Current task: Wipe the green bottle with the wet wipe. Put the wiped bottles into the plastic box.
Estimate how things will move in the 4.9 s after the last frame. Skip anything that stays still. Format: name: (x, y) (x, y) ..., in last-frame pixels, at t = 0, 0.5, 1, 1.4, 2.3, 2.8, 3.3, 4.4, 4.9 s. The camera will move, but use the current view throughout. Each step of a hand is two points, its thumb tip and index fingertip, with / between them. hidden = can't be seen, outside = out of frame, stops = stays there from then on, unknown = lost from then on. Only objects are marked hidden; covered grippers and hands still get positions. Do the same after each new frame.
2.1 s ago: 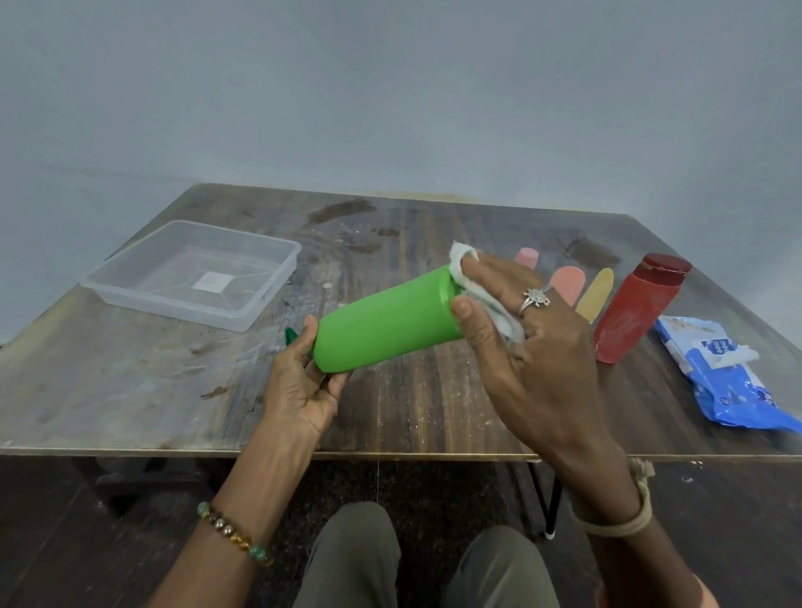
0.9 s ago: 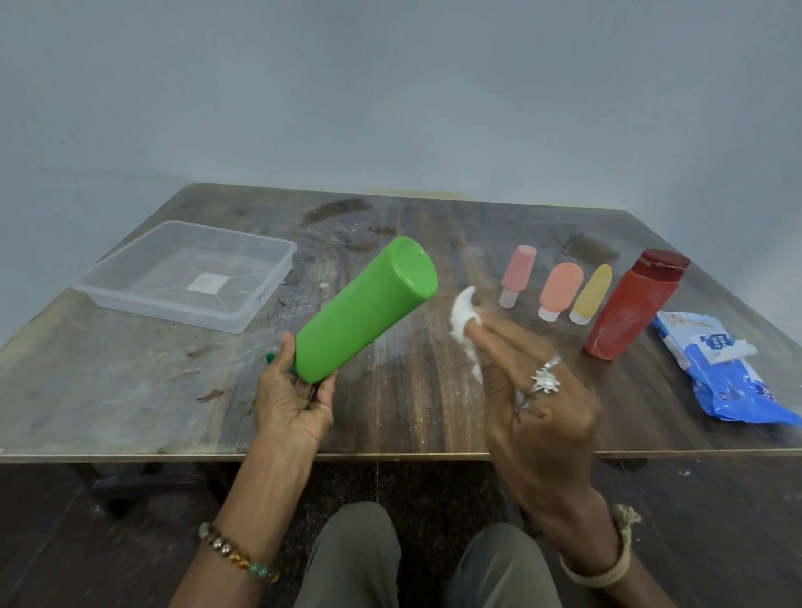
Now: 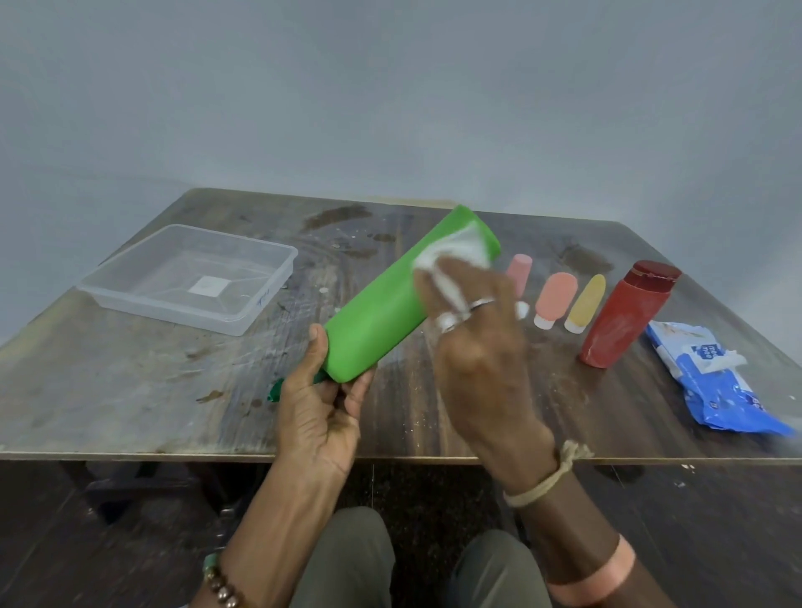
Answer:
green pump bottle: (391, 308) (395, 293) (487, 295) (467, 282) (459, 274) stops
white wet wipe: (451, 257) (408, 331) (517, 310) (495, 297) (493, 300) (574, 307) (689, 411) (673, 392) (667, 396)
left hand: (327, 325)/(344, 337) (322, 303)/(315, 305) (521, 246)/(476, 215) (499, 236)/(474, 206) (500, 239)/(464, 219) (555, 283)/(539, 270) (667, 394)/(659, 374) (636, 391)/(639, 376) (432, 295)/(423, 264)
right hand: (441, 298)/(432, 265) (412, 362)/(385, 349) (469, 300)/(502, 267) (463, 271)/(477, 265) (478, 266)/(488, 259) (580, 292)/(578, 267) (707, 407)/(704, 374) (695, 361)/(696, 351) (480, 297)/(504, 263)

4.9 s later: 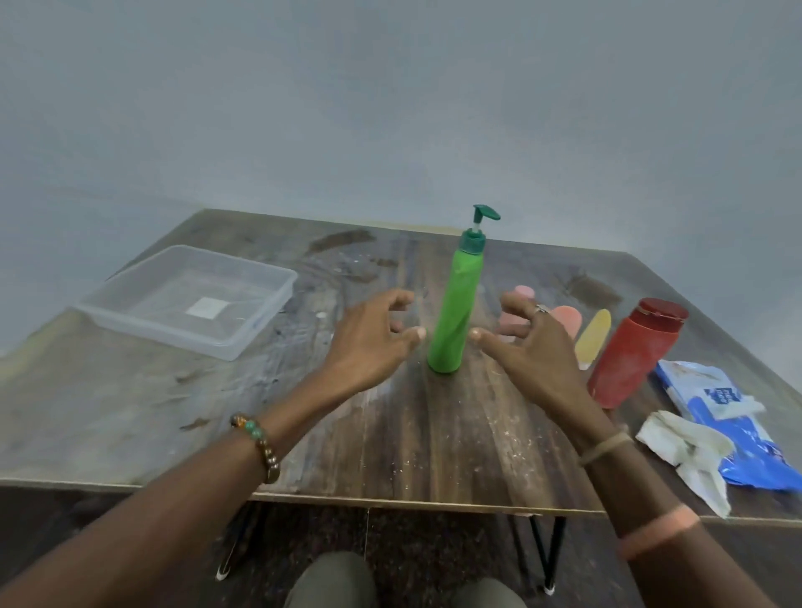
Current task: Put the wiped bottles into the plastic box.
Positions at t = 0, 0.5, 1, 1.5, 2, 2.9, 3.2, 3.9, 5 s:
green pump bottle: (457, 307) (457, 307) (457, 307) (457, 307) (457, 307) (457, 307) (460, 301) (374, 257) (163, 246)
clear plastic box: (190, 298) (190, 298) (203, 300) (228, 304) (222, 306) stops
left hand: (424, 327)/(416, 294) (357, 312)/(349, 289) (103, 292)/(86, 283) (110, 302)/(106, 325) (103, 301)/(102, 328) (439, 363)/(415, 311) (448, 360)/(429, 320) (352, 301)/(344, 286) (157, 285)/(149, 280)
right hand: (473, 330)/(500, 295) (414, 292)/(450, 272) (227, 316)/(255, 317) (287, 315)/(299, 296) (275, 297)/(304, 282) (446, 326)/(491, 291) (436, 323)/(468, 286) (332, 275)/(359, 251) (129, 267)/(159, 240)

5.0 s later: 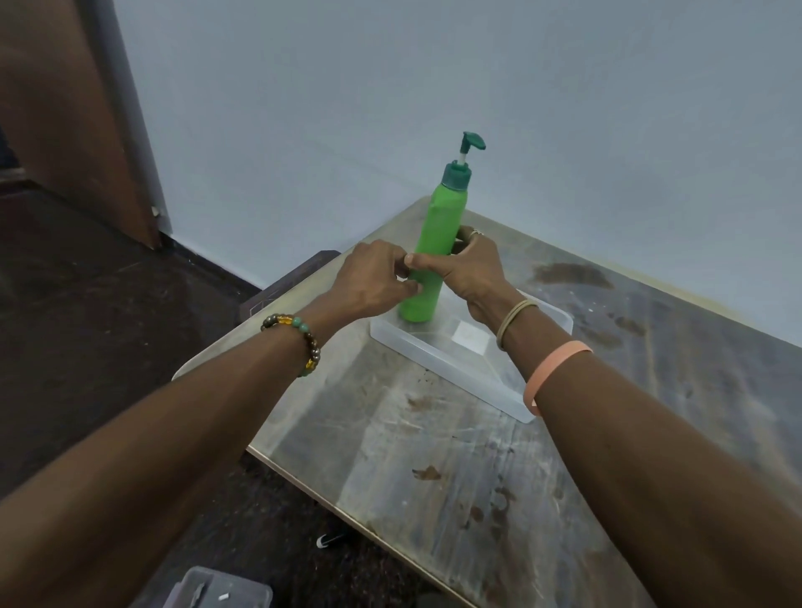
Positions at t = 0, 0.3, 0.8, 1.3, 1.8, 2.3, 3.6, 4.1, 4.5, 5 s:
green pump bottle: (436, 247) (427, 247) (425, 250) (425, 250) (425, 250) (425, 250) (420, 247) (414, 256) (448, 256) (449, 256)
left hand: (416, 287)/(407, 277) (412, 285)/(405, 275) (399, 274)/(388, 237) (647, 353)/(650, 315) outside outside (426, 265)/(413, 234) (415, 282)/(401, 244) (446, 279)/(436, 243) (450, 280)/(437, 243)
right hand: (407, 263)/(433, 239) (396, 262)/(428, 240) (435, 262)/(484, 241) (740, 331)/(774, 310) outside outside (390, 292)/(417, 262) (384, 299)/(415, 271) (412, 296)/(440, 268) (417, 294)/(441, 266)

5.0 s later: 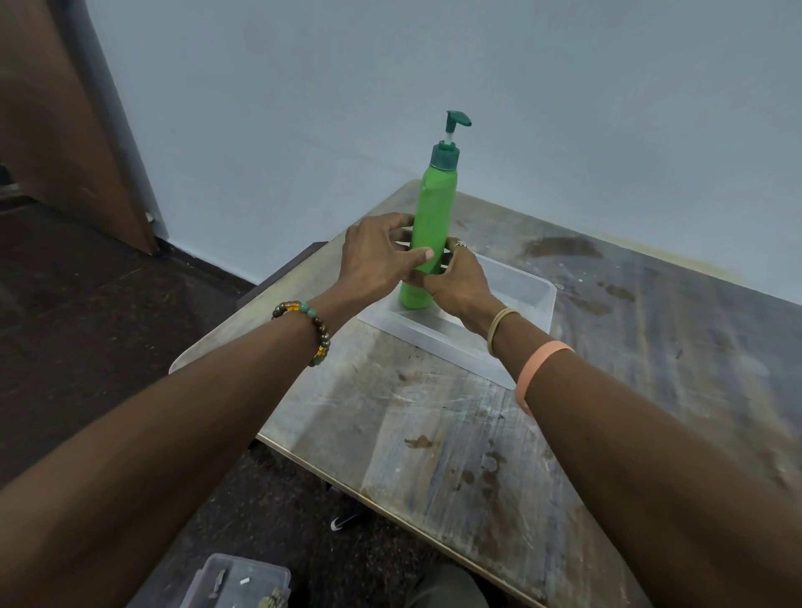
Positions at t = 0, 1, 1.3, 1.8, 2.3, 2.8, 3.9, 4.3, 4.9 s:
red bottle: outside outside outside outside outside outside (531, 242) (463, 249) (457, 253)
left hand: (431, 256)/(416, 221) (399, 229)/(383, 184) (635, 299)/(671, 266) outside outside outside (560, 231)/(556, 206) (473, 232)/(475, 212) (466, 232)/(459, 213)
right hand: (402, 273)/(425, 245) (456, 277)/(509, 227) (646, 316)/(700, 268) outside outside outside (518, 256)/(554, 218) (447, 259)/(472, 224) (442, 261)/(464, 227)

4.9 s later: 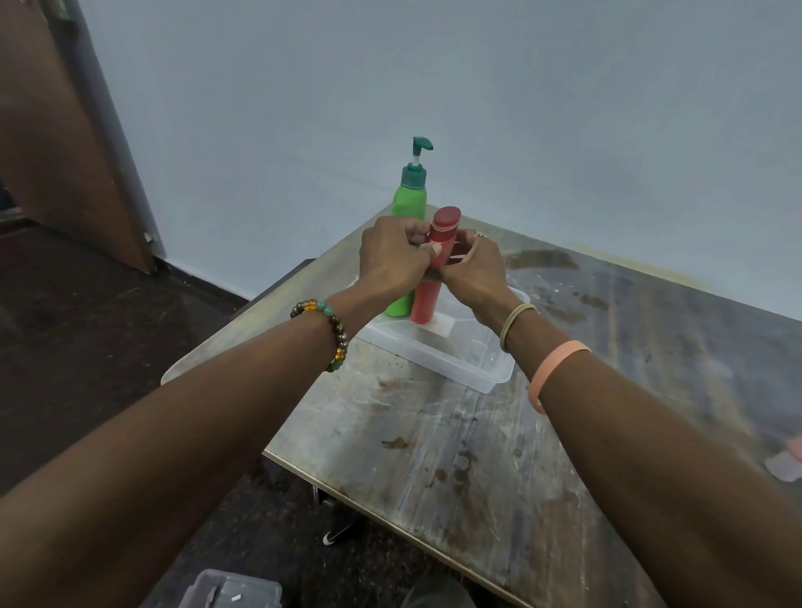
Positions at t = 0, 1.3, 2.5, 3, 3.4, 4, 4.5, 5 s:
small pink travel bottle: (789, 459) (789, 459) outside outside (621, 315) (466, 288) (459, 287) (456, 287)
left hand: (437, 246)/(432, 229) (423, 240)/(435, 226) outside outside (656, 352)/(647, 313) (449, 316)/(436, 293) (454, 312)/(455, 297) (452, 319)/(454, 300)
right hand: (417, 273)/(439, 242) (429, 277)/(478, 232) outside outside (635, 317)/(651, 294) (467, 278)/(477, 260) (452, 279)/(462, 263) (449, 281)/(461, 264)

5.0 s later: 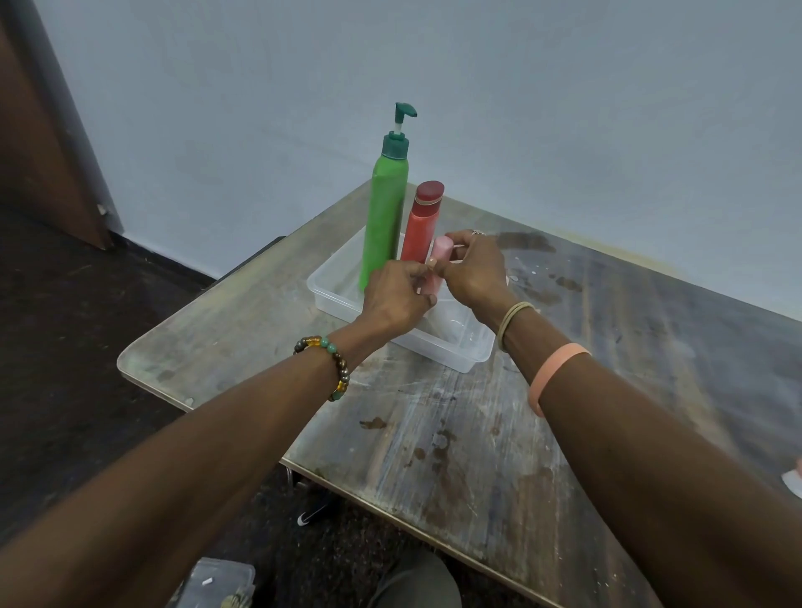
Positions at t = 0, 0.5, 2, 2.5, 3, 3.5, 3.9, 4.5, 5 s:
small salmon oval travel bottle: (796, 476) (796, 476) (796, 476) (796, 476) outside outside (756, 389) (485, 274) (459, 279)
left hand: (433, 298)/(434, 278) (435, 299)/(434, 275) outside outside outside outside (789, 407)/(786, 388) (495, 294)/(495, 270) (460, 299)/(457, 280)
right hand: (429, 258)/(442, 242) (426, 260)/(442, 249) outside outside outside outside (767, 395)/(792, 365) (485, 276)/(502, 252) (453, 274)/(466, 253)

